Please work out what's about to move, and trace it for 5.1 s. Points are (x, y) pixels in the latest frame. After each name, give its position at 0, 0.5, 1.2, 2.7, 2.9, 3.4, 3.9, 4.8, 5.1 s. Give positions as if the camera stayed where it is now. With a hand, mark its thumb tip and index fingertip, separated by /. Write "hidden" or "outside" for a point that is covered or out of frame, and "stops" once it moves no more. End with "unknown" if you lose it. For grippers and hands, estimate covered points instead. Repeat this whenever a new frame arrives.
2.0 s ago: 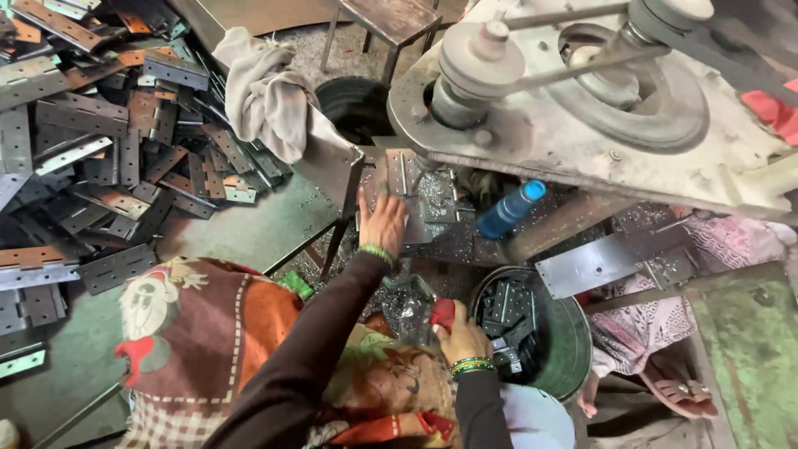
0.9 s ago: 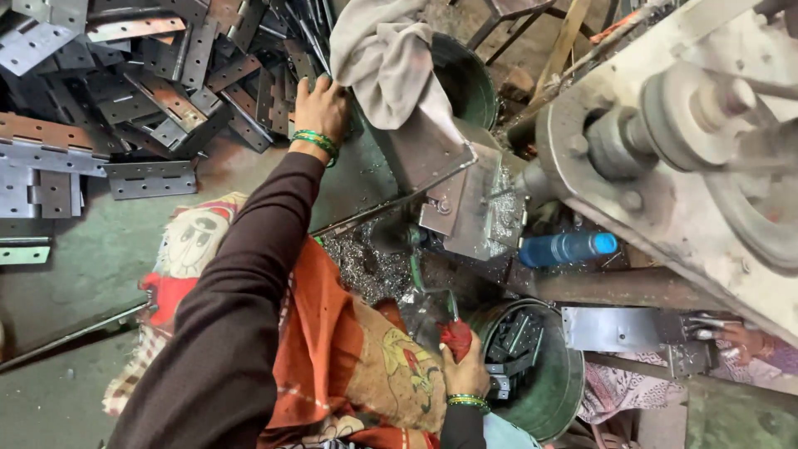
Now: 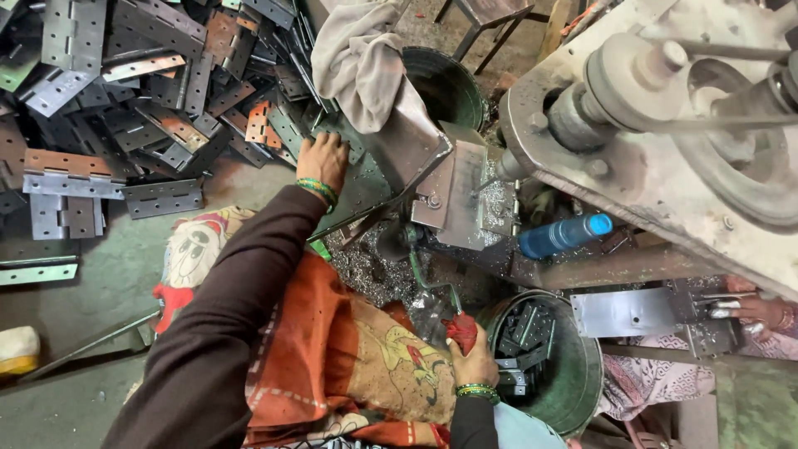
crank handle with red grip: (461, 331) (463, 334) (449, 324) (473, 314) (474, 315) (472, 315) (463, 321) stops
steel hinge: (339, 135) (339, 134) (390, 216) (453, 208) (451, 209) (454, 208) (455, 202) (456, 181) (455, 181)
left hand: (338, 161)/(342, 151) (341, 143)/(345, 142) (387, 228)/(374, 214) (445, 234)/(448, 212) (444, 236)/(447, 213) (444, 235)/(447, 214) (447, 230)/(451, 211) (448, 201)/(453, 180) (446, 202)/(451, 185)
right hand: (450, 342)/(477, 322) (450, 345)/(478, 325) (439, 336)/(464, 316) (463, 323)/(488, 316) (462, 322)/(488, 313) (461, 326)/(488, 313) (451, 327)/(480, 311) stops

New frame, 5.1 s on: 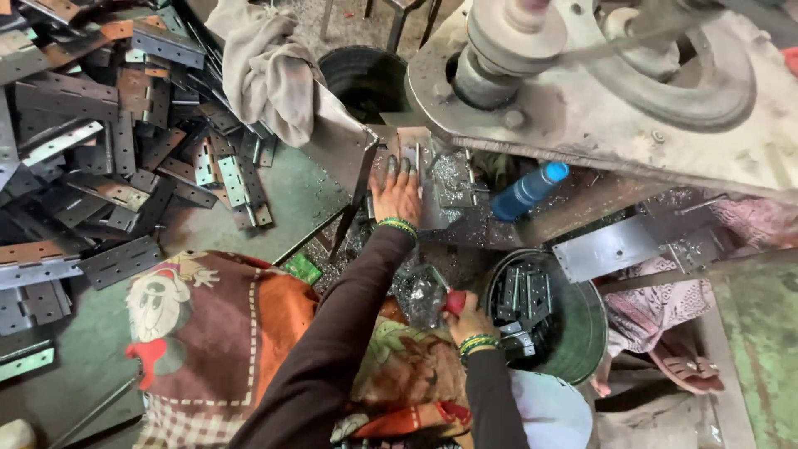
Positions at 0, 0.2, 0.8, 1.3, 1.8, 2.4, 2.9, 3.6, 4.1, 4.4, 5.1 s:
crank handle with red grip: (456, 302) (462, 288) (460, 291) (440, 299) (443, 302) (456, 299) (462, 290) (460, 294) (462, 285) (452, 303) (448, 305)
steel hinge: (411, 167) (412, 158) (413, 177) (417, 215) (419, 197) (410, 191) (412, 182) (413, 170) stops
left hand: (408, 190)/(410, 172) (411, 178)/(411, 162) (431, 211)/(408, 177) (405, 221)/(419, 208) (431, 236)/(431, 206) (420, 208)/(408, 184) (418, 210)/(410, 191) (411, 198)/(409, 174) (407, 197)/(407, 176) (405, 198)/(407, 172) (408, 206)/(407, 180)
right hand: (447, 308)/(469, 291) (456, 302)/(477, 285) (453, 303)/(474, 279) (436, 316)/(454, 297) (439, 319)/(458, 297) (449, 312)/(470, 290) (456, 309)/(478, 287) (453, 305)/(474, 286) (457, 299)/(477, 279) (443, 310)/(464, 293) (437, 323)/(461, 298)

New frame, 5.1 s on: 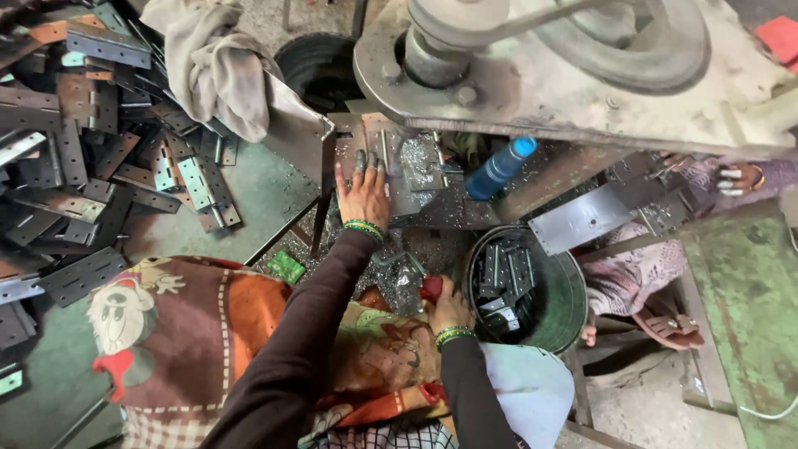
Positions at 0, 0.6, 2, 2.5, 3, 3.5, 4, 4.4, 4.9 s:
pale steel hinge: (202, 183) (202, 183) (196, 178) (255, 195) (255, 195) (254, 196) (252, 202) (252, 209) (249, 216)
steel hinge with copper tint: hidden hidden hidden hidden hidden hidden hidden (239, 215) (385, 193)
left hand: (382, 192)/(379, 166) (384, 180)/(379, 159) (218, 188)/(194, 170) (239, 197)/(223, 190) (246, 197)/(226, 194) (270, 195)/(247, 168) (266, 202)/(243, 190) (259, 206)/(247, 195) (381, 219)/(390, 192)

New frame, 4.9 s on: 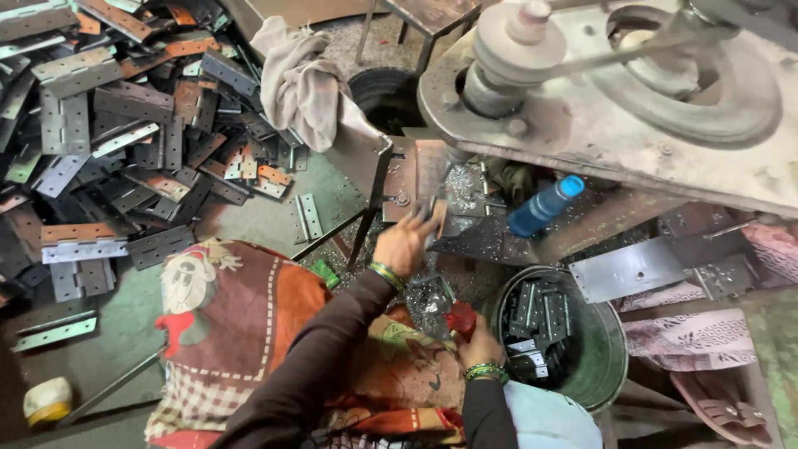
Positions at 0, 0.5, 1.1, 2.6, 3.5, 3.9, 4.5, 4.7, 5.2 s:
steel hinge with copper tint: (430, 217) (434, 207) (435, 205) (433, 182) (429, 172) (428, 174) (435, 224) (439, 229) (445, 206)
left hand: (423, 241)/(436, 217) (431, 233)/(426, 211) (431, 233)/(428, 208) (424, 206)/(429, 185) (424, 197)/(429, 172) (430, 195)/(431, 171) (429, 256)/(425, 227) (425, 244)/(432, 231) (440, 212)/(440, 196)
right hand: (455, 334)/(473, 310) (464, 325)/(487, 307) (467, 323)/(489, 307) (455, 325)/(479, 307) (459, 322)/(481, 309) (450, 328)/(472, 308) (448, 327)/(472, 305) (446, 331)/(470, 308) (444, 330)/(465, 307)

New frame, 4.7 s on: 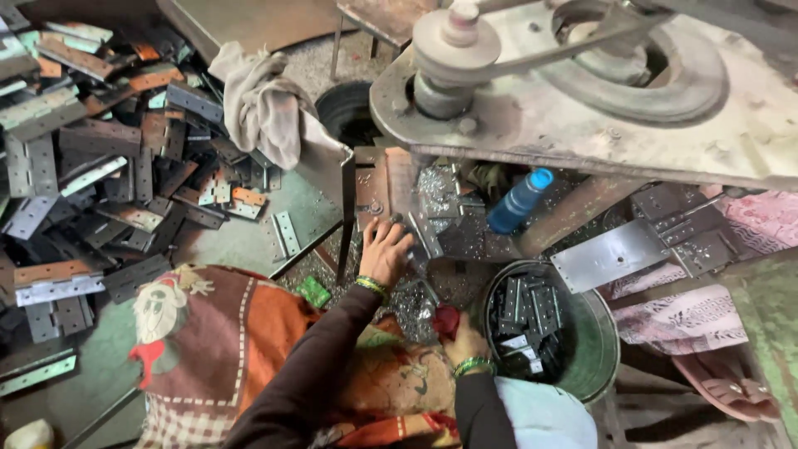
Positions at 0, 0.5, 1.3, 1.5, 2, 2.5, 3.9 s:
crank handle with red grip: (445, 321) (443, 319) (462, 308) (454, 329) (471, 306) (467, 320) (467, 292)
steel hinge with copper tint: (419, 234) (421, 211) (414, 213) (412, 212) (416, 211) (417, 216) (412, 208)
left hand: (407, 251)/(412, 237) (417, 218)/(416, 202) (415, 233)/(405, 212) (423, 239)/(404, 217) (427, 230)/(411, 218) (420, 238)/(409, 215) (421, 231)/(407, 204)
right hand: (440, 336)/(462, 311) (437, 336)/(457, 310) (455, 322)/(476, 303) (448, 340)/(467, 319) (465, 322)/(487, 306) (464, 332)/(483, 317) (461, 306)/(485, 294)

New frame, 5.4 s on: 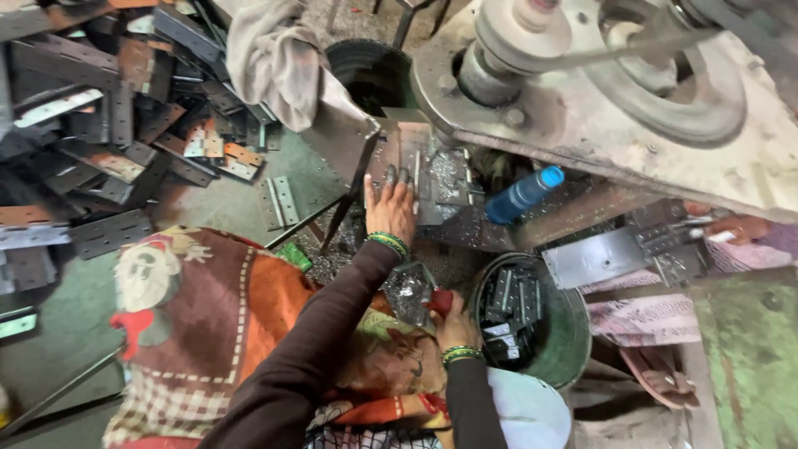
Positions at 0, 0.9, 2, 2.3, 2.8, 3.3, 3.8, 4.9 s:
pale steel hinge: (277, 203) (277, 203) (277, 203) (279, 204) (283, 204) (266, 204) (268, 217) (409, 204)
steel hinge with copper tint: (414, 177) (413, 161) hidden hidden hidden hidden hidden hidden
left hand: (411, 203)/(406, 182) (408, 201)/(407, 176) (375, 221)/(384, 210) (283, 205)/(265, 187) (293, 203)/(265, 186) (279, 201)/(247, 183) (267, 204)/(250, 178) (381, 241)/(368, 206)

